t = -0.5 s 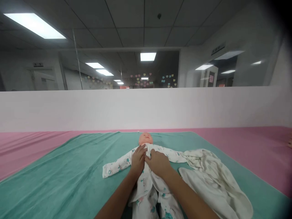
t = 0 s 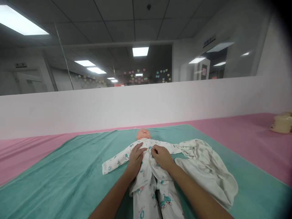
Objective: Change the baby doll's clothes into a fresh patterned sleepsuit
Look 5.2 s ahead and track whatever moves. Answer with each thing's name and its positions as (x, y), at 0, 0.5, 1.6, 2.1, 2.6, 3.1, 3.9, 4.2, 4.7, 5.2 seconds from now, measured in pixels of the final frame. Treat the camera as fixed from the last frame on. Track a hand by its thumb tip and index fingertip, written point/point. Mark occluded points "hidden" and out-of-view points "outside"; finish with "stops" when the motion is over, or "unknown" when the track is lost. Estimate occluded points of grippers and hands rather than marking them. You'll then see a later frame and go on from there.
white baby top with teal print: (148, 158) (147, 161) (149, 160) (145, 161) (147, 161) (145, 160) (149, 158) (156, 154) (164, 153) (165, 155)
left hand: (142, 152)/(147, 149) (142, 153)/(149, 149) (142, 153)/(149, 149) (141, 153)/(148, 150) (142, 156)/(149, 154) (145, 163)/(152, 158) (145, 168)/(153, 171) (137, 164)/(141, 166) unknown
right hand: (152, 149)/(154, 155) (151, 152)/(154, 158) (151, 152)/(150, 154) (151, 151)/(151, 152) (155, 154)/(155, 152) (154, 167)/(157, 171) (156, 157)/(158, 163) (175, 150)/(175, 155) (186, 149)/(186, 153) (189, 149)/(189, 153)

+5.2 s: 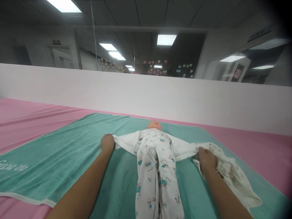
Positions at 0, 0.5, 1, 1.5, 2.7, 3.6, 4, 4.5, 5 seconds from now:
baby doll: (155, 148) (149, 147) (152, 143) (154, 146) (155, 145) (160, 145) (156, 149) (143, 148) (145, 146)
white baby top with teal print: (178, 147) (134, 143) (130, 144) (130, 144) (131, 149) (180, 153) (179, 152) (173, 151) (174, 152)
left hand: (112, 139)/(114, 139) (128, 136)/(126, 137) (124, 135)/(123, 139) (119, 131)/(120, 135) (120, 133)/(122, 134) (148, 131)/(149, 131) (172, 143)/(171, 139) (159, 140)/(161, 136) (171, 144)/(169, 140)
right hand: (200, 149)/(198, 153) (161, 139)/(161, 134) (138, 138)/(138, 135) (145, 135)/(143, 131) (135, 144)/(133, 138) (177, 142)/(178, 140) (183, 140)/(182, 141) (181, 141)/(181, 143) (179, 143)/(178, 144)

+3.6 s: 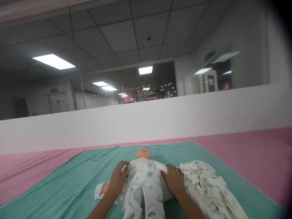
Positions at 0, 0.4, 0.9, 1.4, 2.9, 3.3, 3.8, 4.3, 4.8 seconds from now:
baby doll: (143, 179) (142, 184) (127, 187) (130, 184) (127, 186) stops
white baby top with teal print: (165, 186) (165, 183) (159, 183) (162, 184) (162, 179) stops
white baby pants with teal print: (144, 195) (144, 195) (144, 195) (144, 195) (130, 212) (130, 213) (131, 210) (130, 212) (129, 214)
left hand: (126, 165)/(129, 164) (157, 172)/(157, 167) (143, 172)/(146, 166) (157, 174)/(155, 169) (117, 171)/(118, 174) (117, 172)/(116, 179) (116, 173)/(112, 185) stops
right hand: (163, 170)/(165, 166) (169, 166)/(170, 166) (167, 167)/(170, 169) (167, 169)/(167, 170) (142, 181)/(142, 175) (141, 183)/(143, 173) (140, 183)/(143, 184) (140, 184)/(144, 186) (138, 196)/(146, 202)

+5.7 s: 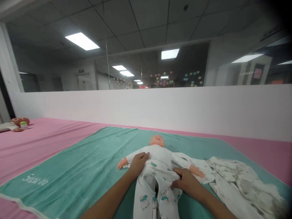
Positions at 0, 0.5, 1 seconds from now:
white baby pants with teal print: (157, 190) (158, 207) (161, 210)
left hand: (149, 153)/(143, 160) (144, 181)/(147, 169) (148, 173)/(147, 173)
right hand: (172, 185)/(173, 182) (171, 185)/(178, 180) (172, 174)/(177, 178)

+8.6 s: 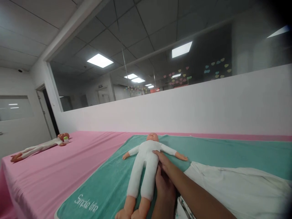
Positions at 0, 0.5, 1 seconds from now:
white baby top with teal print: (237, 186) (237, 186) (223, 185)
left hand: (159, 163)/(161, 157) (182, 167)/(180, 163) (191, 183)/(190, 180)
right hand: (154, 151)/(152, 149) (181, 165)/(178, 155) outside

